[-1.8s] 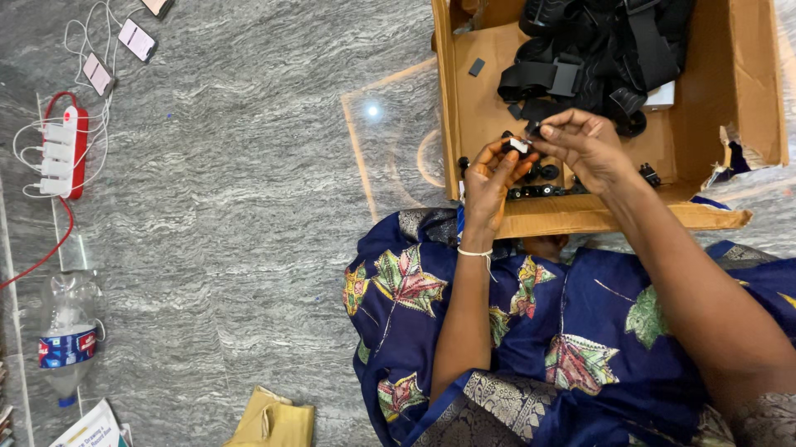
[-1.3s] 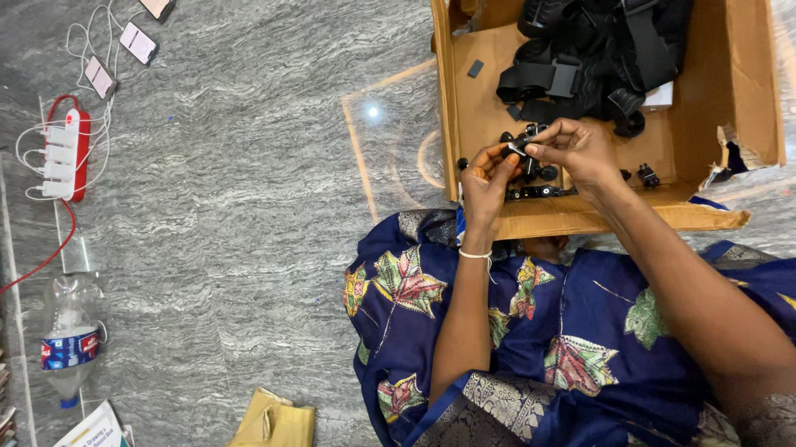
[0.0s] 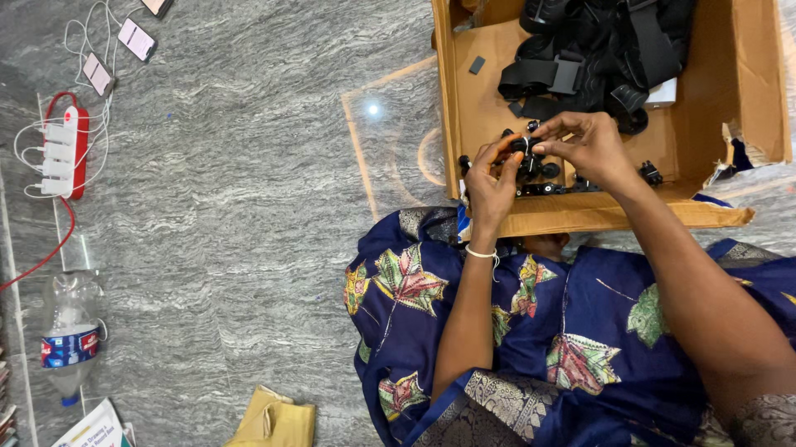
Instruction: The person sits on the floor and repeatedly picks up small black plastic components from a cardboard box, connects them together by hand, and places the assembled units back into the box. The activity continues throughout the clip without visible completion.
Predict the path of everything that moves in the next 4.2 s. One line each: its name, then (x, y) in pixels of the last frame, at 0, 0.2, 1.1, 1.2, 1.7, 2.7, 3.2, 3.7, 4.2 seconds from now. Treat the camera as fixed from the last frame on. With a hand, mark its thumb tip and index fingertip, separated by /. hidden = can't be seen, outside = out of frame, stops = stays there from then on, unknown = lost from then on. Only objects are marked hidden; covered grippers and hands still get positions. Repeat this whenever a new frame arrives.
black thumbscrew mount with white tab: (524, 145) (525, 145) (528, 144) (528, 145) (529, 146) (531, 148) (533, 141) (570, 129) (570, 129)
left hand: (520, 155)/(517, 136) (521, 154)/(518, 140) (521, 153)/(513, 139) (524, 157)/(517, 136) (526, 156)/(520, 141) (528, 159)/(522, 143) (534, 162)/(516, 128) (536, 168)/(525, 139) (539, 169)/(532, 142)
right hand: (541, 146)/(537, 134) (538, 147)/(537, 134) (542, 143)/(539, 131) (543, 144)/(539, 131) (546, 144)/(542, 131) (547, 148)/(545, 135) (549, 143)/(547, 127) (605, 137)/(618, 122) (564, 186)/(559, 163)

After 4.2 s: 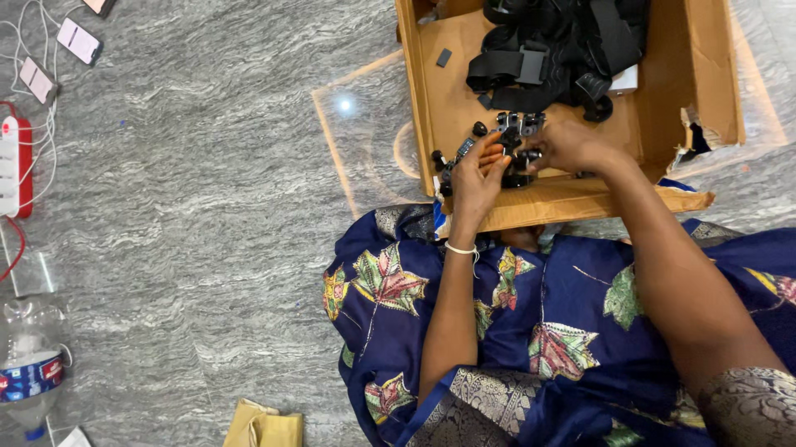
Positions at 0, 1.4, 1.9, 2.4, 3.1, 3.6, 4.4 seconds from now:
small black connector link: hidden (515, 147) (510, 146) (542, 143) hidden hidden hidden
black thumbscrew mount with white tab: hidden hidden (585, 170) (579, 162) (511, 140) stops
left hand: (507, 158)/(498, 132) (510, 157)/(509, 137) (509, 155)/(506, 138) (511, 153)/(504, 128) (507, 148)/(506, 132) (500, 146)/(500, 129) (495, 143)/(494, 123)
right hand: (532, 173)/(526, 151) (523, 162)/(521, 144) (521, 151)/(523, 138) (581, 175)/(588, 152) (520, 154)/(514, 134) (524, 145)/(510, 134) (526, 144)/(515, 128)

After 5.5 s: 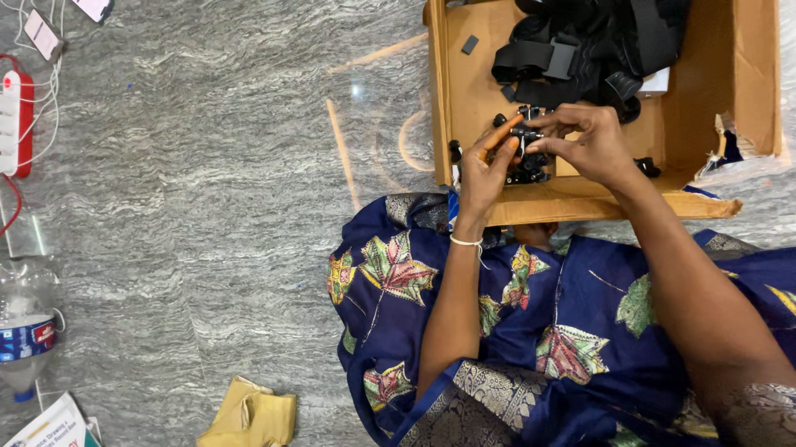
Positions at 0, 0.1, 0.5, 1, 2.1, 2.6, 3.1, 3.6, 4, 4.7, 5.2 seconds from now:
black thumbscrew mount with white tab: (525, 137) (524, 137) (523, 132) (520, 131) (523, 131) (526, 132) (558, 123) (558, 123) hidden hidden hidden
black thumbscrew mount with white tab: (647, 166) (647, 166) (647, 166) (647, 166) (647, 166) (647, 166) (647, 166) (588, 151) (543, 139) (529, 138) (529, 134)
left hand: (518, 142)/(519, 119) (515, 137)/(518, 116) (512, 139)/(510, 123) (521, 146)/(505, 126) (519, 143)/(506, 125) (516, 142)/(511, 130) (523, 145)/(518, 123) (522, 146)/(519, 126) (543, 159)/(533, 132) (525, 145)/(523, 131) (522, 140)/(512, 127)
right hand: (535, 147)/(532, 123) (535, 141)/(531, 121) (539, 137)/(536, 118) (538, 132)/(541, 122) (538, 137)/(537, 119) (535, 138)/(532, 121) (591, 150)/(598, 123) (588, 177)/(584, 162) (546, 134)/(546, 125) (541, 143)/(535, 135) (540, 146)/(536, 131)

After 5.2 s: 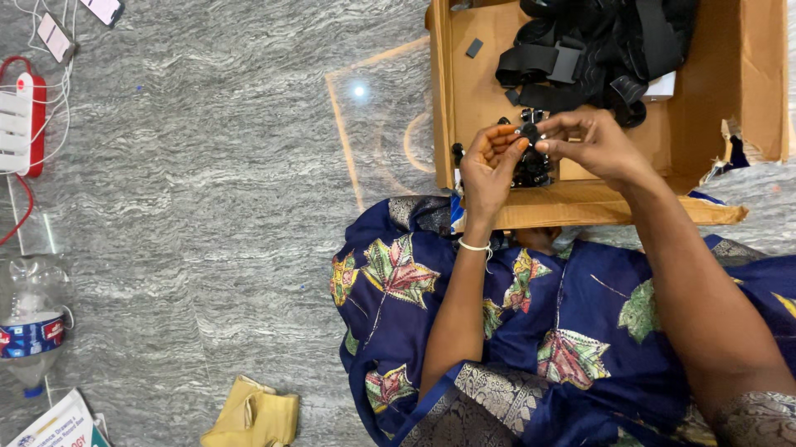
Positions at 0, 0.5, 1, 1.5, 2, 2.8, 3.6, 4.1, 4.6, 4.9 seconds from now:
black thumbscrew mount with white tab: (530, 135) (530, 135) (533, 134) (544, 133) (560, 122) hidden hidden hidden hidden hidden
black buckle mount with white tab: hidden hidden hidden hidden hidden hidden (548, 134) (541, 126) (528, 133) (535, 129)
right hand: (540, 147)/(536, 132) (547, 141)/(539, 136) (543, 151)/(542, 139) (556, 148)/(558, 129) (565, 148)/(564, 111) (553, 157)/(551, 123) (550, 145)/(548, 120) (555, 130)/(546, 113) (542, 138)/(532, 128) (557, 124)/(546, 121)

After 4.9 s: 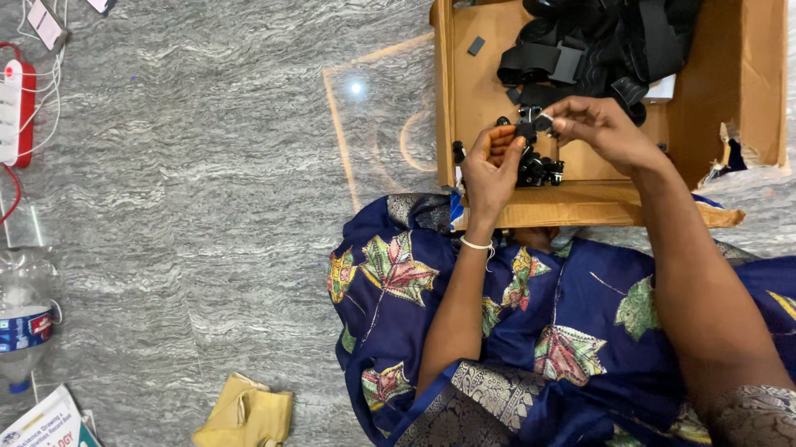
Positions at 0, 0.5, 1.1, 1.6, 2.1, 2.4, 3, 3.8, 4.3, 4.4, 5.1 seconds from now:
cardboard box: (606, 99) (606, 99) (606, 99) (606, 99) (606, 99) (606, 99) (606, 99) (606, 99) (606, 99) (606, 99) (629, 37)
black buckle mount with white tab: (534, 127) (534, 133) (531, 133) (528, 136) (530, 138) (528, 133) (529, 132) (526, 127) (565, 125) (565, 125) hidden
left hand: (521, 138)/(513, 127) (514, 134)/(512, 120) (521, 140)/(520, 120) (513, 137)/(519, 122) (523, 140)/(520, 130) (516, 139)/(513, 125) (520, 140)/(517, 128) (522, 136)/(514, 122) (516, 140)/(510, 125) (532, 150)/(527, 139) (532, 154)/(541, 142)
right hand: (555, 121)/(544, 119) (548, 140)/(545, 126) (548, 136)/(542, 120) (546, 145)/(541, 123) (538, 147)/(537, 126) (539, 145)/(539, 123) (533, 144)/(536, 124) (540, 134)/(545, 111) (591, 121)/(601, 99) (590, 127)/(600, 108) (588, 123)/(598, 123)

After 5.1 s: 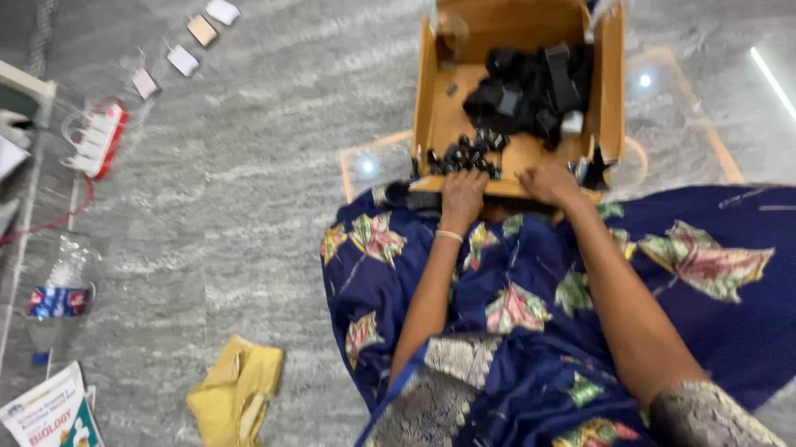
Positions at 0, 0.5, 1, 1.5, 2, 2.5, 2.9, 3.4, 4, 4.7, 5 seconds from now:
cardboard box: (517, 102) (524, 97) (527, 85) (506, 94) (487, 103) stops
left hand: (478, 190)/(484, 183) (489, 188)/(490, 187) (494, 193)/(497, 189) (485, 199)/(491, 186) (494, 197)/(495, 171) (511, 135)/(505, 126) (505, 138)/(505, 128) (498, 130)/(500, 119) (506, 132)/(504, 121) (510, 134)/(508, 123) (511, 136)/(510, 127)
right hand: (518, 177)/(528, 184) (499, 179)/(494, 156) (468, 159)/(461, 140) (485, 178)/(473, 165) (509, 148)/(511, 131) (513, 144)/(510, 128) (515, 139)/(515, 124) (517, 137)/(517, 121) (514, 138)/(515, 123) (510, 144)/(513, 126) (510, 145)/(514, 126)

